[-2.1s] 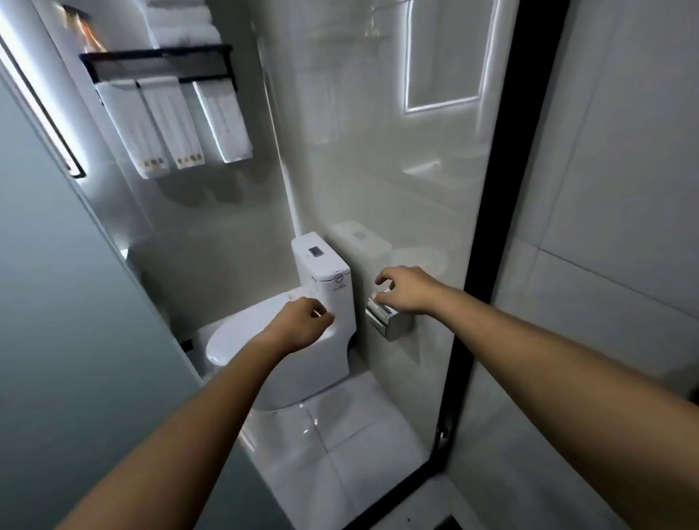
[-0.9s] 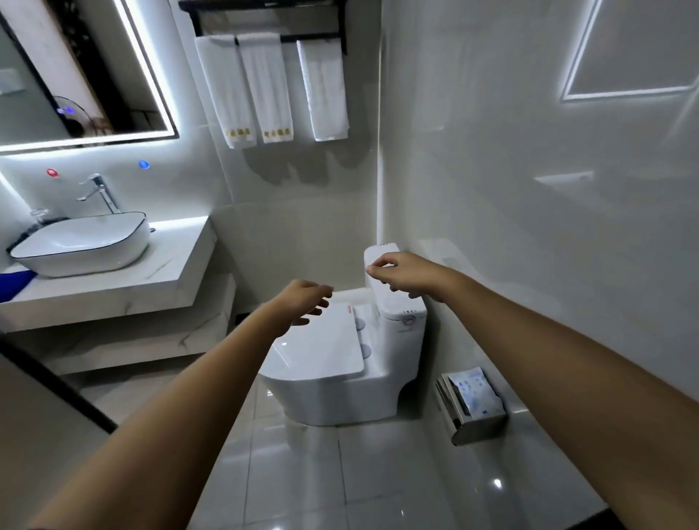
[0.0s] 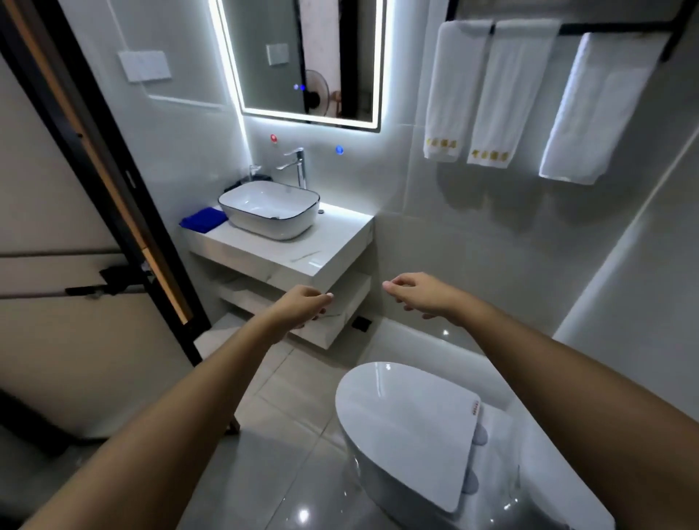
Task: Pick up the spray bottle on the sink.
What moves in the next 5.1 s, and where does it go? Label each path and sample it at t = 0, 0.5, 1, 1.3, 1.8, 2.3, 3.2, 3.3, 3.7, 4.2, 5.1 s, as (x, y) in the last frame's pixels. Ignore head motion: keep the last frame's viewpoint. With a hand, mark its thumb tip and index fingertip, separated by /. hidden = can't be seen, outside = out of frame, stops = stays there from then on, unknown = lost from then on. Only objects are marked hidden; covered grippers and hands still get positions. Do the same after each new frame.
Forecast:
left hand: (333, 295)/(330, 307) (283, 269)/(284, 277) (244, 210)/(246, 220) (242, 201)/(243, 211) (256, 165)/(257, 174) (275, 132)/(276, 142) (284, 48)/(288, 58) (285, 40)/(289, 51) (294, 22)/(299, 32) (327, 16)/(333, 23) outside
right hand: (384, 280)/(386, 288) (321, 255)/(328, 262) (270, 205)/(278, 213) (265, 192)/(273, 201) (272, 157)/(278, 166) (293, 128)/(298, 136) (296, 42)/(303, 50) (297, 35)/(304, 43) (304, 17)/(312, 25) (339, 2)/(352, 11) outside

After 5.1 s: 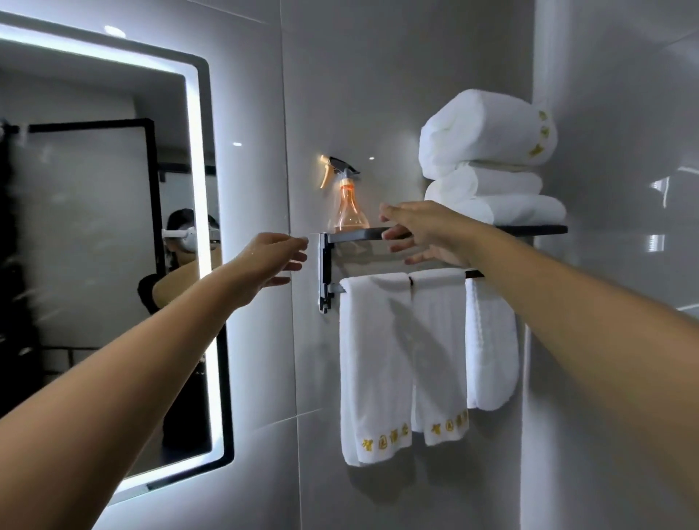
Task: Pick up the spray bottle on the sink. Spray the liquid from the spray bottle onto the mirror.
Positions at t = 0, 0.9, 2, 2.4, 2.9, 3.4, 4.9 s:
orange translucent spray bottle: (346, 199) (346, 199) (351, 193) (311, 184) (208, 296) (54, 473) outside
left hand: (307, 240)/(305, 248) (343, 189)/(341, 200) (351, 199)/(348, 202) (328, 211)/(306, 198) (221, 337)/(209, 312) outside/(56, 492) outside
right hand: (379, 206)/(378, 223) (373, 177)/(369, 192) (349, 180)/(350, 184) (310, 168)/(309, 176) (199, 274)/(204, 286) (37, 449)/(44, 455) outside

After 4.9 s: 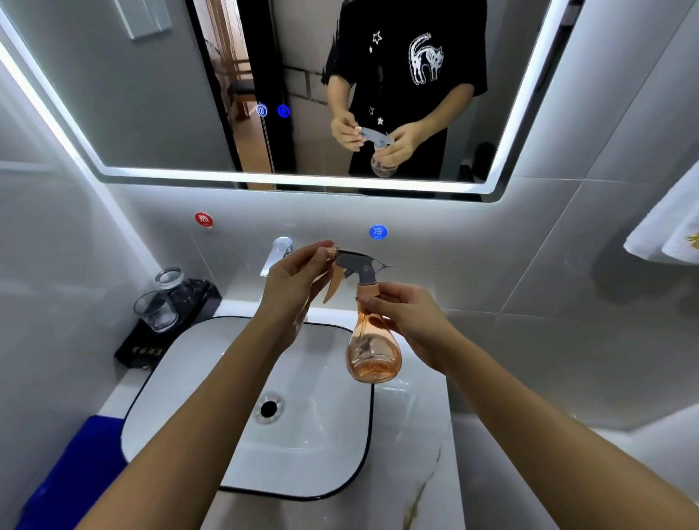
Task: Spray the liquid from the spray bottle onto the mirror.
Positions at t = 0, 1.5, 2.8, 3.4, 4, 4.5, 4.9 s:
orange translucent spray bottle: (369, 319) (383, 311) (427, 144) (394, 78) outside outside outside
left hand: (325, 250)/(331, 243) (345, 238)/(346, 241) (452, 201)/(429, 164) (406, 150)/(404, 113) (455, 41)/(449, 2) outside outside
right hand: (364, 298)/(357, 293) (376, 290)/(372, 281) (414, 111)/(421, 102) (387, 33)/(380, 18) outside outside outside

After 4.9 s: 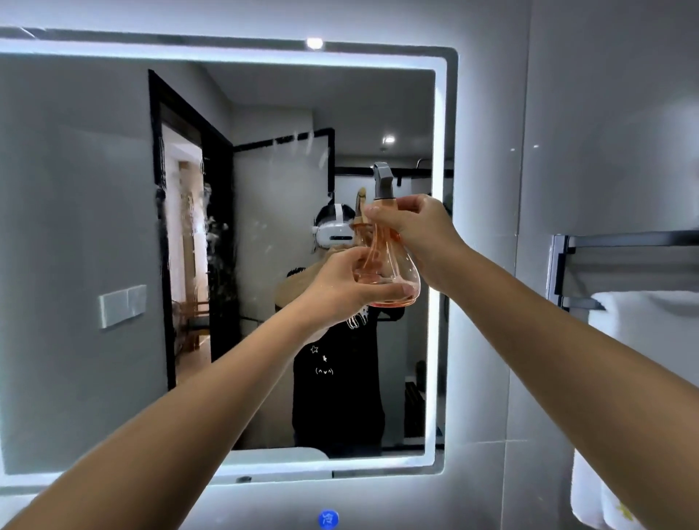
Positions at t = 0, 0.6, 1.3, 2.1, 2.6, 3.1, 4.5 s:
orange translucent spray bottle: (386, 242) (392, 189) (406, 186) (389, 186) (365, 191) (358, 193) (209, 196)
left hand: (413, 291)/(396, 264) (415, 235)/(394, 208) (435, 233)/(404, 201) (416, 236)/(397, 208) (395, 242)/(369, 209) (393, 243)/(368, 216) (228, 253)/(217, 223)
right hand: (362, 206)/(385, 202) (362, 132)/(373, 146) (388, 112)/(388, 132) (357, 119)/(362, 137) (339, 109)/(354, 131) (318, 116)/(327, 152) (187, 114)/(195, 136)

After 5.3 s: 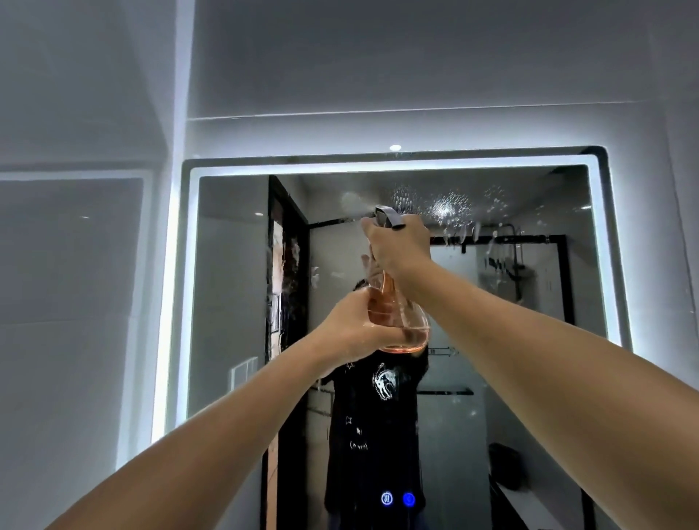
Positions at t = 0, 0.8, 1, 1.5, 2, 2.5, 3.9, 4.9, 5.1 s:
orange translucent spray bottle: (393, 287) (343, 289) (334, 289) (298, 289) (280, 293) (247, 295) (251, 295) (212, 355) (225, 355)
left hand: (427, 339)/(402, 305) (371, 339)/(351, 303) (361, 342)/(345, 308) (318, 342)/(309, 313) (299, 344)/(289, 312) (264, 344)/(256, 312) (268, 343)/(259, 316) (217, 406)/(214, 381) (230, 408)/(236, 377)
right hand: (366, 218)/(373, 237) (318, 222)/(317, 237) (309, 219)/(312, 235) (271, 222)/(276, 243) (253, 224)/(259, 242) (222, 225)/(228, 246) (229, 221)/(231, 237) (203, 286)/(206, 300) (213, 287)/(214, 303)

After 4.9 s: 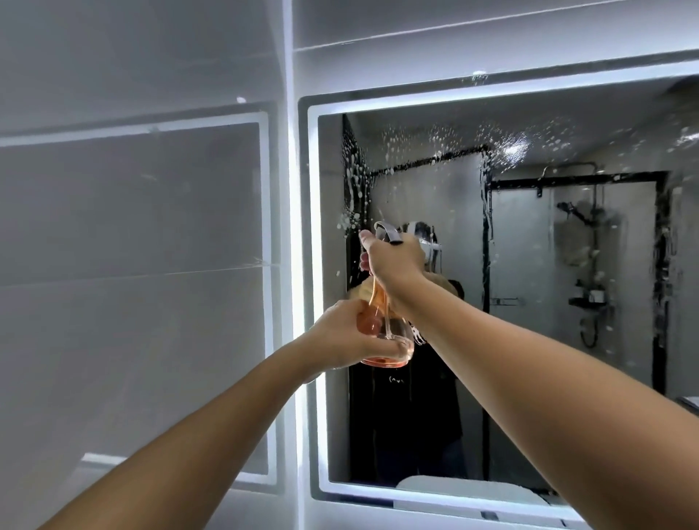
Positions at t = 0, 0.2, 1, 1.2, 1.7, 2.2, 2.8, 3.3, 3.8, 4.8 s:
orange translucent spray bottle: (386, 302) (398, 302) (454, 303) (473, 302) (503, 299) (542, 297) (585, 300) (621, 304) (667, 301) outside
left hand: (406, 351)/(399, 327) (422, 353)/(412, 323) (487, 359)/(467, 325) (508, 359)/(489, 323) (540, 356)/(519, 318) (581, 355)/(554, 325) (631, 362)/(582, 327) (671, 364)/(617, 331) outside/(660, 326) outside
right hand: (360, 233)/(365, 247) (370, 233)/(374, 249) (426, 237)/(426, 252) (439, 233)/(439, 249) (471, 229)/(467, 246) (507, 223)/(503, 239) (555, 222)/(555, 242) (584, 225)/(582, 242) (634, 217)/(630, 236) outside

